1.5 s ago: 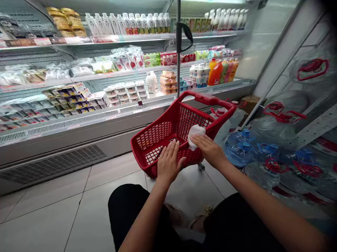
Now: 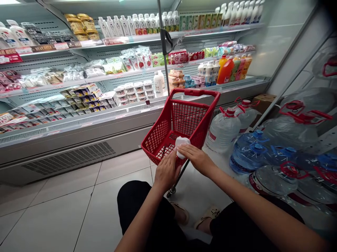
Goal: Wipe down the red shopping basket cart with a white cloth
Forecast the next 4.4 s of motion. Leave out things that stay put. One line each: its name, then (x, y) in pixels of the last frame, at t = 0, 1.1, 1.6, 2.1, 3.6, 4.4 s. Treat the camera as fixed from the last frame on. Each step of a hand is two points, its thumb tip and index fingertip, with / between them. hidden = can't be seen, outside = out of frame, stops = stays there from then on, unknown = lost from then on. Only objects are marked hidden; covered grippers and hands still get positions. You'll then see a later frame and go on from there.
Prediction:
red shopping basket cart: (180, 127) (185, 131) (196, 132) (198, 131) (191, 139) (193, 136)
white cloth: (182, 145) (210, 155) (212, 161) (229, 157) (199, 150) (184, 142)
left hand: (179, 165)/(176, 148) (195, 172)/(194, 152) (201, 166)/(204, 148) (197, 152)/(200, 136) (178, 155)/(183, 138) (181, 152)/(180, 131)
right hand: (189, 155)/(177, 148) (215, 170)/(204, 157) (213, 177)/(204, 161) (231, 175)/(223, 158) (185, 154)/(179, 140) (168, 150)/(163, 136)

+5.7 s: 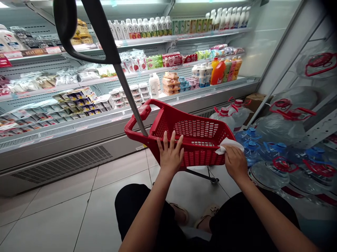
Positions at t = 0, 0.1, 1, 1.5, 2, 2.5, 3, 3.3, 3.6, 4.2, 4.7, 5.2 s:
red shopping basket cart: (184, 138) (185, 137) (190, 137) (189, 138) (189, 135) (187, 130) (186, 128) (188, 126) (190, 127) (197, 124) (201, 125) (200, 124)
white cloth: (230, 146) (227, 147) (199, 172) (211, 164) (204, 160) (191, 157) (186, 150) (181, 151) (205, 124) (206, 128) (202, 132) (234, 113)
left hand: (182, 149)/(183, 135) (182, 147)/(182, 134) (194, 151)/(184, 139) (186, 144)/(178, 131) (189, 152)/(185, 138) (180, 147)/(177, 136) (171, 141)/(168, 132) (178, 146)/(174, 134) (173, 141)/(171, 131) (182, 145)/(181, 131) (190, 143)/(184, 129) (188, 142)/(186, 129)
right hand: (227, 152)/(221, 144) (224, 155)/(217, 145) (207, 188)/(191, 174) (221, 174)/(208, 163) (212, 167)/(199, 163) (200, 159)/(188, 157) (191, 153)/(181, 152) (190, 151)/(178, 148) (214, 129)/(203, 124) (215, 129)/(204, 124) (208, 135)/(199, 126) (241, 122)/(231, 113)

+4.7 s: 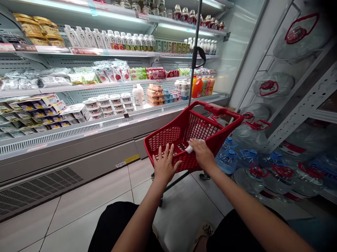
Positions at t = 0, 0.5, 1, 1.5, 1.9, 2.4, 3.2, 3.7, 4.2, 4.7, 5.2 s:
red shopping basket cart: (190, 140) (189, 139) (192, 141) (190, 138) (187, 138) (185, 139) (183, 139) (187, 143) (186, 145) (178, 142) (173, 139)
white cloth: (191, 147) (218, 128) (213, 135) (180, 153) (201, 135) (180, 158) (183, 163) (192, 171) (202, 173) (195, 165) (192, 156)
left hand: (180, 160)/(173, 145) (178, 159)/(175, 145) (179, 160)/(175, 145) (182, 163)/(175, 146) (178, 163)/(172, 147) (179, 173)/(178, 149) (176, 168)/(175, 151) (183, 172)/(174, 158) (191, 184)/(185, 162) (175, 175)/(173, 154) (174, 168)/(179, 153)
right hand: (197, 150)/(188, 142) (225, 136)/(215, 127) (222, 142)/(210, 134) (185, 159)/(176, 150) (210, 140)/(200, 132) (188, 163)/(177, 156) (186, 170)/(178, 163) (195, 175)/(188, 167) (204, 180)/(200, 180) (181, 173)/(175, 167) (187, 165)/(187, 164)

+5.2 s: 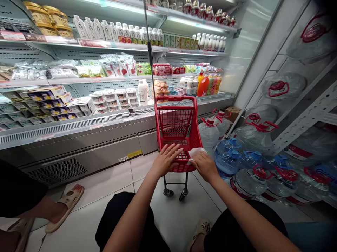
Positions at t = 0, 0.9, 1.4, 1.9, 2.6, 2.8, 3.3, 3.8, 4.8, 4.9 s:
red shopping basket cart: (178, 135) (180, 126) (182, 127) (182, 131) (185, 130) (187, 132) (193, 133) (197, 135) (198, 139) (198, 138)
white cloth: (196, 153) (216, 140) (202, 151) (220, 147) (218, 153) (210, 148) (250, 158) (220, 147) (203, 143) (218, 151)
left hand: (178, 163)/(183, 149) (188, 153)/(189, 143) (195, 158)/(198, 140) (200, 161)/(200, 142) (198, 154)/(200, 139) (199, 155)/(202, 139) (196, 147)/(199, 137) (192, 143)/(200, 133) (183, 142)/(190, 130) (182, 141)/(189, 128)
right hand: (191, 161)/(190, 161) (216, 142)/(214, 135) (200, 159)/(196, 148) (215, 153)/(211, 145) (212, 159)/(209, 147) (201, 157)/(200, 144) (243, 165)/(241, 155) (212, 155)/(210, 143) (204, 151)/(200, 139) (218, 158)/(213, 145)

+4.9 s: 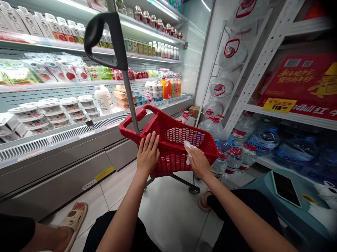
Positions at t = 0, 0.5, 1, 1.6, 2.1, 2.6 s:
red shopping basket cart: (170, 143) (168, 139) (164, 140) (162, 145) stops
white cloth: (189, 150) (179, 148) (187, 164) (194, 159) (186, 165) (187, 166)
left hand: (156, 149)/(160, 135) (170, 156)/(175, 142) (163, 149)/(158, 137) (167, 160)/(163, 147) (168, 164)/(164, 148) (163, 160)/(159, 145)
right hand: (190, 156)/(185, 146) (177, 156)/(173, 144) (190, 172)/(183, 158) (196, 166)/(190, 157) (190, 179)/(181, 168) (188, 176)/(179, 169)

